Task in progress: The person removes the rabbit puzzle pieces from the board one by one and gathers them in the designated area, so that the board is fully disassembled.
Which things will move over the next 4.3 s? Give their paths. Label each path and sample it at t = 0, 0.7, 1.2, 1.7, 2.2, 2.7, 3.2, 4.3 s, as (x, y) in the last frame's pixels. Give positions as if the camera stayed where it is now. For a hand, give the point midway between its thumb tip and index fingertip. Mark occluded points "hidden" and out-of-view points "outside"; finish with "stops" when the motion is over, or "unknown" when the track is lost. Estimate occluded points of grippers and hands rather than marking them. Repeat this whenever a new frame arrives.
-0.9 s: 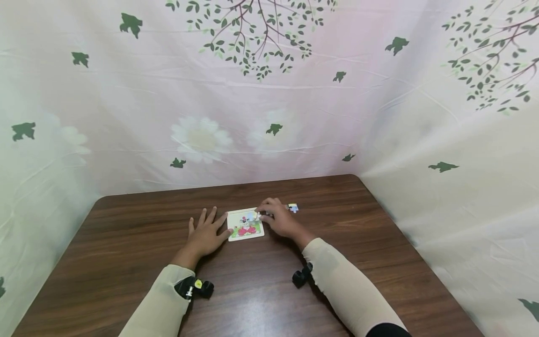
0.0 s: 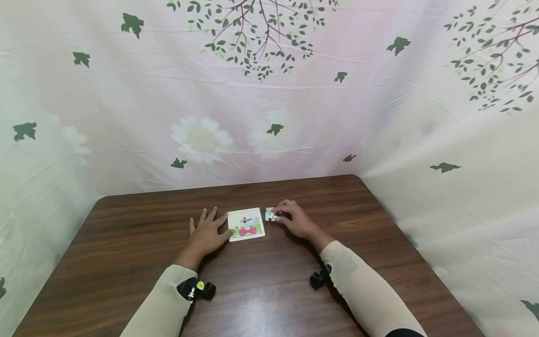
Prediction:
right hand: (277, 217) (282, 219) (281, 220) (280, 223) (279, 222) (274, 220) (256, 221) (250, 225)

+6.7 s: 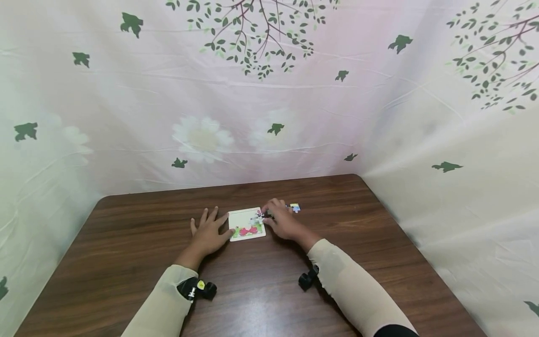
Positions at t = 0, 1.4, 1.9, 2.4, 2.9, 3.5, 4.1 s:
pink and white rabbit face puzzle piece: (259, 216) (284, 217) stops
right hand: (265, 217) (290, 218) (292, 218) (293, 219) (292, 220) (291, 218) (267, 221)

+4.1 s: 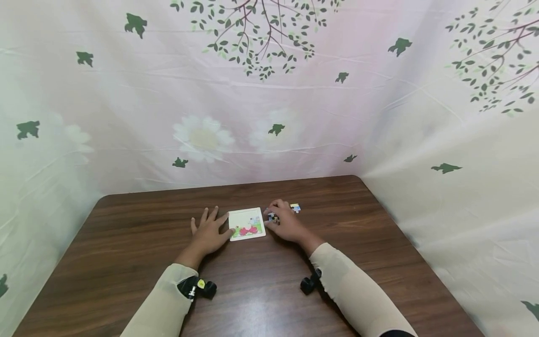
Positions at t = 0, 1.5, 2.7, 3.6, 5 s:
pale blue edge puzzle piece: (257, 221) (255, 221) (258, 220) (285, 217) (298, 216)
right hand: (267, 220) (259, 222) (263, 220) (287, 218) (306, 218)

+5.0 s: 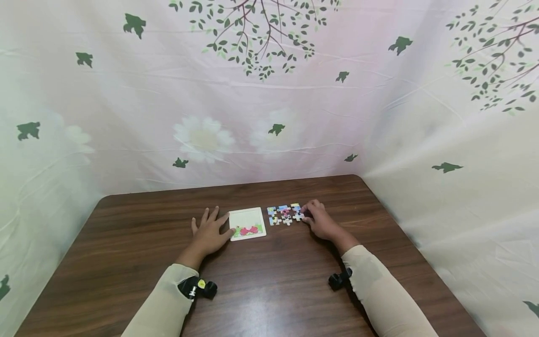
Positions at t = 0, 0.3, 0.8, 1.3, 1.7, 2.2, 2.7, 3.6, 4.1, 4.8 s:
right hand: (307, 218) (306, 218) (306, 217) (304, 215) (292, 212) (263, 219) (244, 229) stops

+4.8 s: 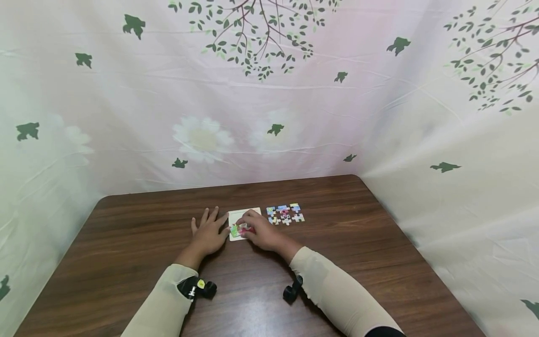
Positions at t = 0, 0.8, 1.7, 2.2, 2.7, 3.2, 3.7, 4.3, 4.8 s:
green and red corner puzzle piece: (236, 229) (235, 230) (241, 228) (253, 226) (265, 226) (273, 228) (276, 230) stops
right hand: (240, 231) (240, 232) (246, 229) (258, 227) (272, 227) (279, 230) (281, 232) stops

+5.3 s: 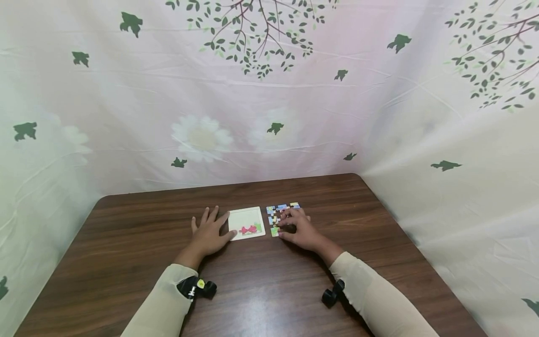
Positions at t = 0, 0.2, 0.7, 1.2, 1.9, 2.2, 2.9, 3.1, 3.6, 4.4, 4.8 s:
right hand: (281, 233) (280, 231) (271, 230) (250, 232) (250, 234) (250, 234) (251, 233) (251, 232) (251, 232) (250, 230) (259, 226)

